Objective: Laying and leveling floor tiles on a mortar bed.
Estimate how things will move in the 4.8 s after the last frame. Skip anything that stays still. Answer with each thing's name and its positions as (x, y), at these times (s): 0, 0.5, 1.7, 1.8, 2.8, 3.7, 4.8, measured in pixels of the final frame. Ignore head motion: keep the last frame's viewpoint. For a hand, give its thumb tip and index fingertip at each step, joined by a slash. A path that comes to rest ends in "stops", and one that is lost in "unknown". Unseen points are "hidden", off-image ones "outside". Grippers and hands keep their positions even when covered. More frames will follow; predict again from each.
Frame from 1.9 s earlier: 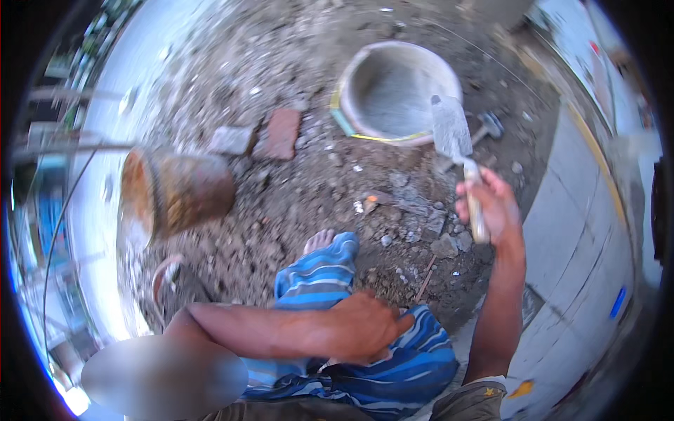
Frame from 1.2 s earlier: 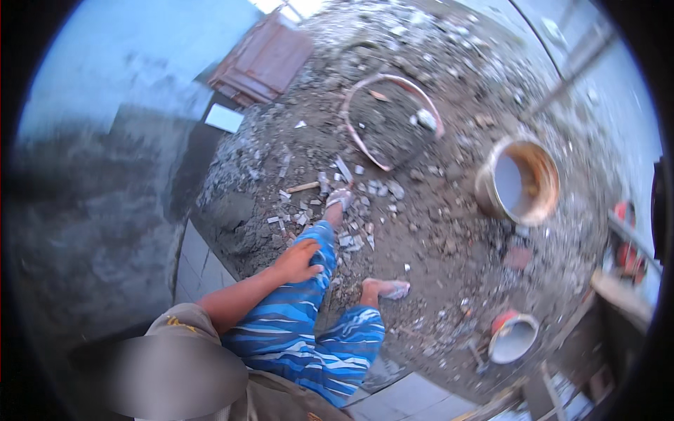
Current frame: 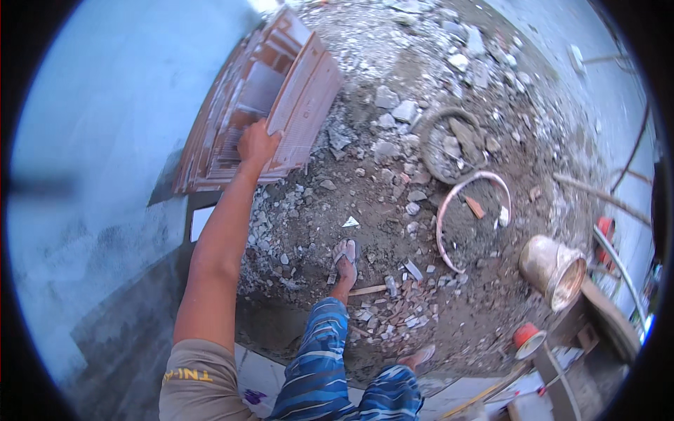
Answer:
large gray floor tile: (305, 103) (305, 199) (434, 397) (433, 395) (424, 377) stops
left hand: (274, 135)/(257, 120) (269, 247)/(253, 236) (476, 380)/(472, 373) (474, 381)/(472, 375) (458, 374)/(458, 372) (458, 374)/(459, 371) (500, 346)/(508, 344)
right hand: (434, 399)/(432, 399) (402, 400)/(406, 397) outside/(426, 415) (426, 418)/(421, 411) (401, 380)/(400, 375) (399, 378)/(398, 375) (407, 406)/(402, 405)

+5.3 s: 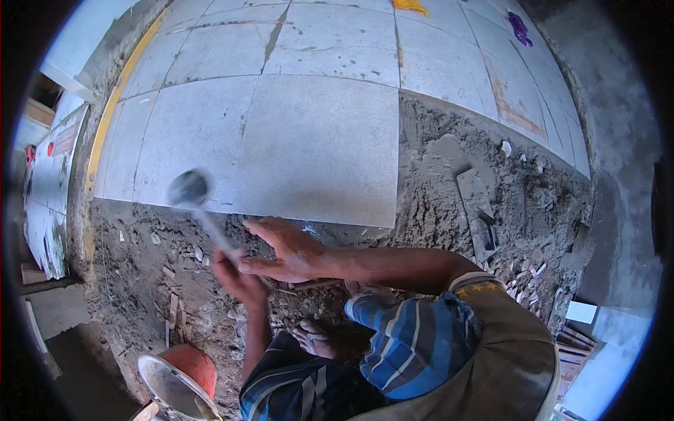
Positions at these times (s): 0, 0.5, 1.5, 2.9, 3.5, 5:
rubber mallet: (203, 213) (306, 155) (328, 148) (225, 125) (149, 141) (187, 81)
left hand: (238, 260)/(224, 250) (272, 177)/(232, 162) (279, 181)/(238, 161) (164, 156)/(140, 163) (155, 152)/(140, 168) (159, 138)/(143, 152)
right hand: (252, 254)/(252, 225) (331, 183)/(330, 166) (347, 173)/(348, 159) (263, 125)/(268, 119) (180, 134)/(186, 130) (203, 79)/(215, 76)

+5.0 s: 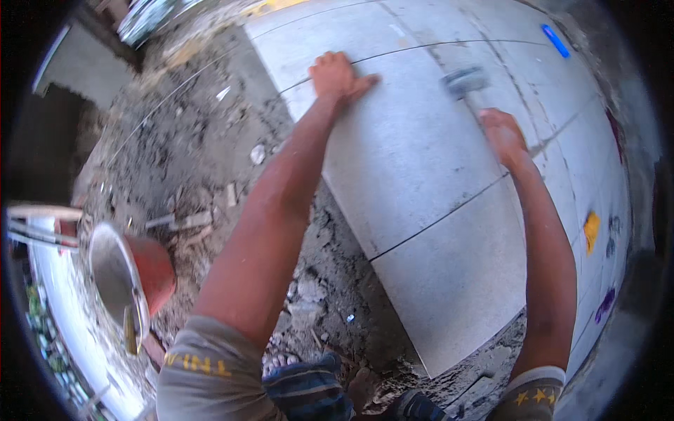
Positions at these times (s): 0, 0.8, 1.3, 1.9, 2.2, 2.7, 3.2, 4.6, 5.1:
rubber mallet: (471, 96) (440, 143) (497, 301) (496, 273) (506, 277) (493, 290) (481, 294) (466, 295) (467, 302)
left hand: (375, 79)/(341, 63) (367, 78)/(344, 66) (445, 241)/(449, 185) (445, 291)/(457, 237) (445, 293)/(458, 239) (451, 291)/(460, 233) (438, 282)/(425, 228) unknown
right hand: (478, 114)/(481, 122) (452, 184)/(458, 169) (487, 329)/(500, 318) (500, 308)/(514, 290) (494, 307)/(508, 291) (487, 317)/(501, 304) (462, 327)/(478, 309) (465, 328)/(478, 312) (461, 335)/(473, 320)

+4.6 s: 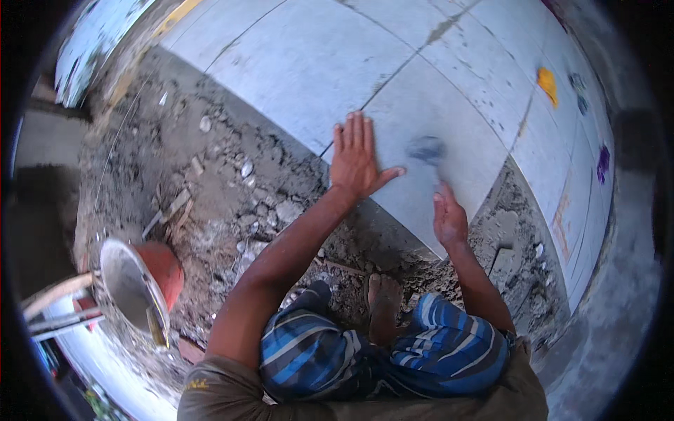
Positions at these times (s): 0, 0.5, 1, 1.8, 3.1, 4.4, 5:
rubber mallet: (432, 162) (439, 171) (416, 137) (432, 132) (475, 146) (472, 180) (486, 173)
right hand: (447, 194)/(452, 175) (448, 203)/(455, 187) (438, 171)/(443, 154) (438, 172)/(442, 152) (467, 189)/(473, 172) (478, 209)/(487, 196) (476, 208)/(484, 195)

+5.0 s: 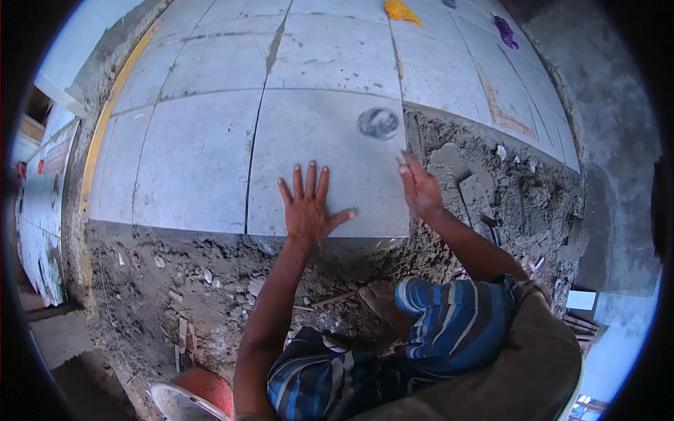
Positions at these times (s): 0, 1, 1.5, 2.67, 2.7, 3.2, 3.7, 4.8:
rubber mallet: (388, 138) (409, 128) (413, 124) (391, 119) (396, 120) (374, 136) (384, 134) (394, 146)
right hand: (400, 174)/(401, 156) (417, 164)/(414, 151) (415, 162)/(412, 155) (397, 161)/(398, 150) (401, 159)/(401, 147) (387, 174)/(389, 166) (393, 176)/(396, 171) (406, 183)/(402, 184)

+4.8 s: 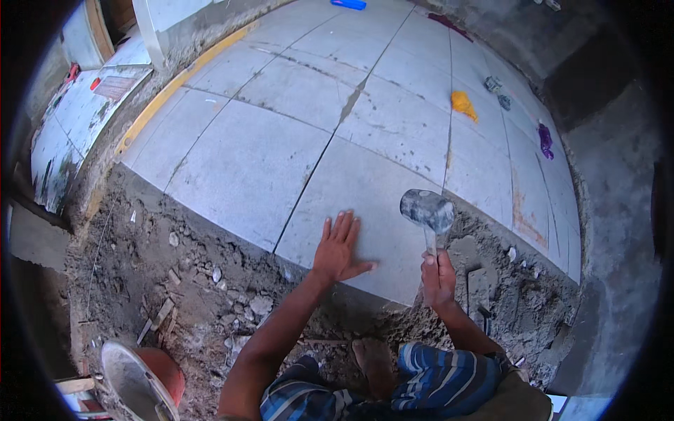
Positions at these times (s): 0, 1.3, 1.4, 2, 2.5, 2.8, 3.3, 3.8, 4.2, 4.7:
rubber mallet: (429, 224) (358, 229) (361, 229) (358, 228) (366, 206) (368, 204) (366, 205) (359, 214) (314, 197) (179, 103)
left hand: (376, 269)/(355, 218) (351, 260)/(311, 211) (352, 260)/(311, 211) unknown
right hand: (429, 258)/(424, 259) (373, 260)/(378, 257) (373, 259)/(377, 257) (377, 252)/(380, 249) (376, 241)/(377, 238) (370, 235)/(375, 233) (374, 236)/(382, 236) (386, 225)/(390, 226) (350, 196)/(357, 187) (192, 106)/(199, 103)

